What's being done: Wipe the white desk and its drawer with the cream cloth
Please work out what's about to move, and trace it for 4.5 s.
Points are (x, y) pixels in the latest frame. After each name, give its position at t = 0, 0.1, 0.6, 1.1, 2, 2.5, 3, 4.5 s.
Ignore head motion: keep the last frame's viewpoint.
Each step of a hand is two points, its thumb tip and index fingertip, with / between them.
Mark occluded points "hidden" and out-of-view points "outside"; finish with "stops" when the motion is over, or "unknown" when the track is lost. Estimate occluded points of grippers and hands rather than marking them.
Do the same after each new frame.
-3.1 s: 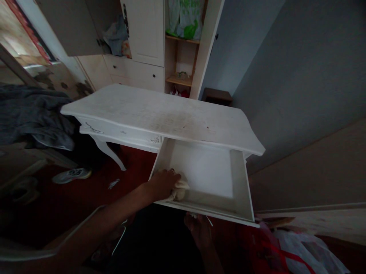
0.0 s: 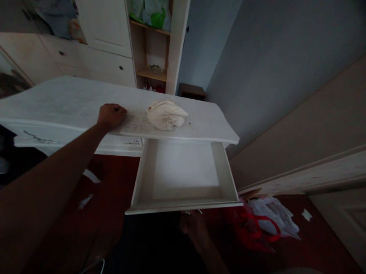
white desk drawer: (184, 175) (184, 176) (186, 169) (187, 156) (184, 148) stops
right hand: (192, 208)/(182, 214) (191, 207)/(181, 213) (196, 194)/(188, 202) (191, 163)/(188, 169) (188, 144)/(182, 147) (197, 139)/(200, 148) (211, 115)/(211, 126) (212, 116)/(212, 126)

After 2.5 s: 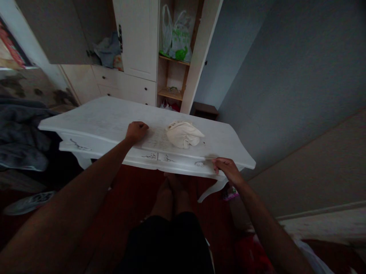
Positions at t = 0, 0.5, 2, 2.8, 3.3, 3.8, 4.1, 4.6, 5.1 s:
left hand: (147, 127)/(149, 129) (147, 127)/(148, 130) (146, 127)/(148, 130) (146, 126)/(147, 129) (146, 125)/(147, 128) (146, 126)/(147, 129) (145, 124)/(146, 128) (139, 120)/(142, 122) (139, 121)/(142, 123)
right hand: (212, 159)/(215, 169) (226, 136)/(226, 146) (227, 137)/(226, 146) (229, 136)/(227, 146) (227, 137)/(227, 146) (227, 137)/(226, 147) (226, 138)/(226, 147) (215, 130)/(214, 135) unknown

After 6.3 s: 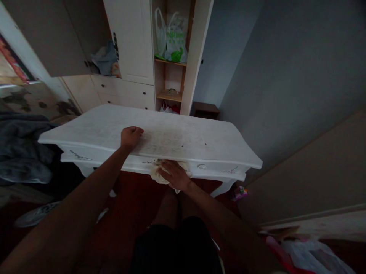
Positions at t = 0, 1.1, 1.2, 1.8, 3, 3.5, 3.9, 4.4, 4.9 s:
cream cloth: (166, 173) (222, 180) (232, 178) (207, 185) (226, 131) (221, 141) stops
right hand: (167, 177)/(157, 171) (229, 185)/(225, 173) (237, 183)/(238, 170) (211, 179)/(207, 163) (229, 133)/(234, 119) (219, 140)/(219, 128) (240, 137)/(241, 137) (247, 136)/(245, 138) (250, 134)/(248, 140)

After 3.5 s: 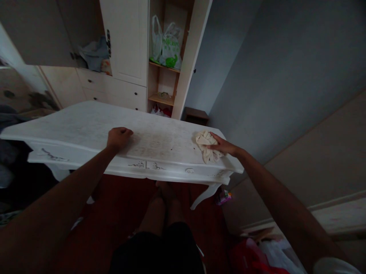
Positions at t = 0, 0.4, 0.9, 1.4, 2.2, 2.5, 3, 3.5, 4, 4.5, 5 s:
right hand: (207, 145)/(207, 134) (226, 143)/(227, 143) (232, 142)/(230, 144) (234, 141)/(232, 146) (232, 141)/(231, 148) (232, 142)/(231, 148) (232, 141)/(230, 147) (231, 140)/(229, 147) (235, 141)/(232, 148) (241, 145)/(235, 152) (195, 169)/(186, 177)

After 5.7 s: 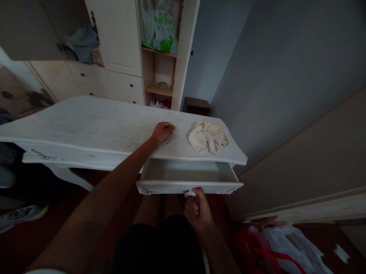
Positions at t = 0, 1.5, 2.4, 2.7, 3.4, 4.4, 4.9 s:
cream cloth: (208, 136) (210, 137) (186, 160) (172, 166) (163, 175) (199, 175) (198, 172)
white desk drawer: (190, 177) hidden hidden (191, 203) (194, 204) (184, 202) (180, 202)
left hand: (173, 128)/(174, 130) (215, 130)/(206, 113) (193, 174)/(200, 161) (175, 178)/(181, 171) (166, 162)/(157, 158) (221, 176)/(215, 163) (220, 179)/(224, 168)

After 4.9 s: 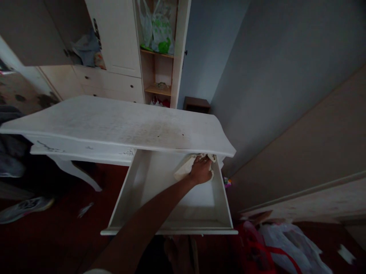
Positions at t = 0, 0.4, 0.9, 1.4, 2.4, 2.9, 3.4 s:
cream cloth: (190, 165) (189, 171) (192, 187) (170, 190) (147, 176) (151, 180) (159, 182)
white desk drawer: (172, 192) (170, 191) (167, 190) (173, 187) hidden hidden (187, 194)
left hand: (210, 171)/(214, 160) (208, 188)/(211, 183) (210, 218)/(217, 222) (191, 221)/(192, 223) (157, 175)/(158, 167) (160, 168)/(157, 162) (159, 191)/(158, 169)

